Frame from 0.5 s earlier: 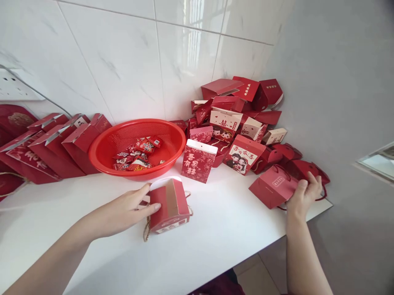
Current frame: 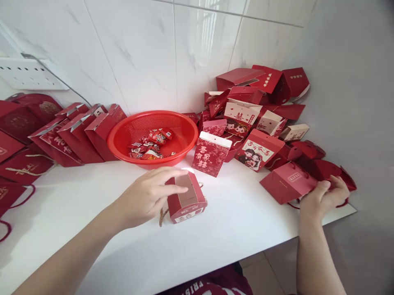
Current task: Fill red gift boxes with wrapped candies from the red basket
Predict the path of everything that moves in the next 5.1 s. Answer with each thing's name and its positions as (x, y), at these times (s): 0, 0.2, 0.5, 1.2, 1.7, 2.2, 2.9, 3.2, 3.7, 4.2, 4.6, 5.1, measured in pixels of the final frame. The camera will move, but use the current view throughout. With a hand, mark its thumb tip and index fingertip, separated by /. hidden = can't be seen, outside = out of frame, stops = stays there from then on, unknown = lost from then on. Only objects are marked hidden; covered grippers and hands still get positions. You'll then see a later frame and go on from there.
red gift box with cream double-happiness panel: (186, 198) (185, 198) (186, 197) (185, 200) (178, 197) (170, 195) (170, 190) (173, 198) (177, 204) (178, 210) (175, 208) (176, 203)
dark red gift box with curved flaps and rope handle: (331, 175) (329, 179) (305, 178) stops
left hand: (165, 189)/(184, 190) (161, 194)/(179, 197) (160, 198)/(174, 202) (155, 210)/(172, 203) (154, 201)/(163, 196) (154, 200)/(157, 202) (166, 210)/(160, 211) (168, 216)/(163, 222) (171, 226)/(163, 223) (176, 234)/(162, 180) (173, 230)/(165, 197) (178, 231)/(167, 181)
right hand: (323, 184)/(330, 176) (343, 196)/(354, 188) unknown

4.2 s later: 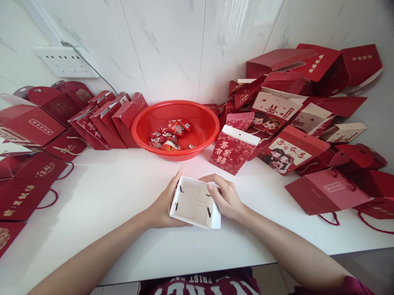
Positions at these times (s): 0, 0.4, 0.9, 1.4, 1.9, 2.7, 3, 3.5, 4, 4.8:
red gift box with cream double-happiness panel: (195, 202) (193, 201) (193, 195) (186, 180) (185, 180) (183, 175) (183, 175) (183, 179) (184, 182) (187, 183)
red candy packet with black character: hidden hidden hidden hidden hidden hidden hidden (166, 123) (179, 167) (181, 184)
left hand: (191, 225)/(180, 171) (188, 220)/(183, 189) (193, 222)/(185, 172) (186, 199)/(179, 159) (182, 198)/(179, 161) (182, 192)/(176, 158) (183, 193)/(177, 159) (181, 197)/(179, 159) (182, 198)/(182, 160) (183, 204)/(182, 160)
right hand: (209, 184)/(201, 183) (210, 190)/(200, 180) (209, 181)/(201, 178) (203, 167)/(197, 162) (165, 150)/(163, 156) (169, 134)/(161, 128) (171, 151)/(161, 141) (162, 126)/(163, 129) (180, 176)/(175, 175) (187, 194)/(190, 200)

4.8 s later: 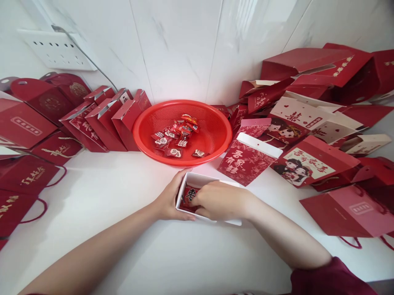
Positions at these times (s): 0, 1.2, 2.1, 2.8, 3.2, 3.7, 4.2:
red gift box with cream double-happiness panel: (198, 197) (191, 188) (194, 189) (198, 202) (197, 206) (198, 206) (198, 200)
red candy packet with black character: (190, 197) (185, 192) (186, 193) (193, 206) (193, 208) (188, 201) (189, 200)
red candy packet with white label: hidden hidden (191, 144) (206, 180) (206, 216) (198, 209) (205, 202)
left hand: (194, 223)/(192, 170) (191, 205)/(183, 168) (193, 209)/(184, 168) (193, 228)/(194, 176) (194, 234)/(195, 178) (195, 231)/(191, 176) (195, 225)/(190, 173)
right hand: (198, 210)/(200, 216) (178, 148)/(174, 147) (186, 143)/(187, 141) (221, 168)/(218, 171) (215, 205)/(216, 216) (207, 198)/(204, 203) (212, 193)/(211, 200)

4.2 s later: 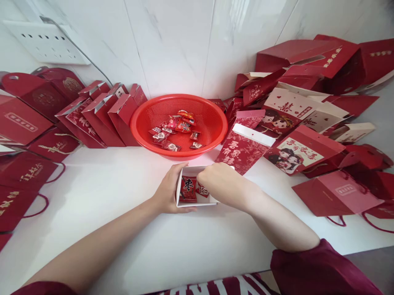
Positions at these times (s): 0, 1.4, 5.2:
right hand: (209, 181)/(209, 188) (193, 192)/(201, 196) unknown

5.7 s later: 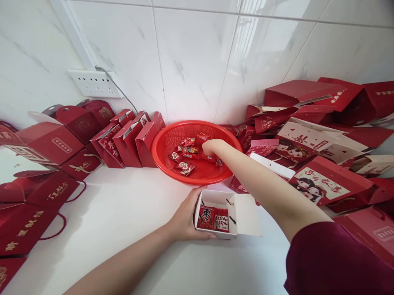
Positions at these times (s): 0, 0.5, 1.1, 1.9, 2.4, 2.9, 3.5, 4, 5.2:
red gift box with cream double-happiness panel: (216, 214) (218, 217) (222, 220) (220, 215) (220, 217) (220, 215) (220, 216) (220, 216) (222, 219)
red candy packet with black and white picture: hidden (208, 156) (232, 178) (234, 178) (221, 193) (226, 173) (221, 207) (216, 205) (218, 210)
left hand: (215, 241)/(208, 187) (215, 240)/(208, 188) (218, 240)/(212, 188) (217, 237)/(211, 187) (218, 239)/(213, 188) (217, 238)/(212, 187) (217, 238)/(211, 187) (217, 238)/(210, 186) (188, 199)/(192, 190)
right hand: (195, 154)/(195, 150) (202, 157)/(204, 154) (238, 177)/(225, 166) (236, 187)/(235, 175) (229, 198)/(216, 186) (233, 184)/(240, 178) (235, 202)/(232, 208) (227, 202)/(226, 209) (268, 189)/(257, 188)

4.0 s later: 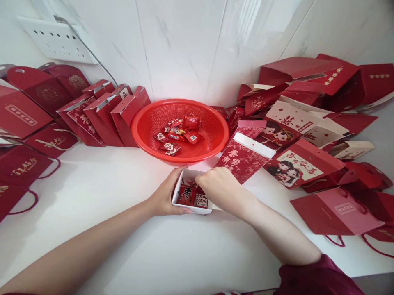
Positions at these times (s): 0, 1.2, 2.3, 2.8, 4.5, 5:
red gift box with cream double-happiness panel: (193, 193) (198, 199) (201, 205) (192, 215) hidden outside
left hand: (190, 214)/(189, 166) (165, 178)/(171, 171) (184, 205)/(186, 194) (178, 198)/(181, 184) unknown
right hand: (204, 182)/(203, 188) (244, 168)/(233, 167) (210, 219)/(205, 208) (207, 200)/(204, 179) (198, 203)/(196, 187) (230, 188)/(218, 173)

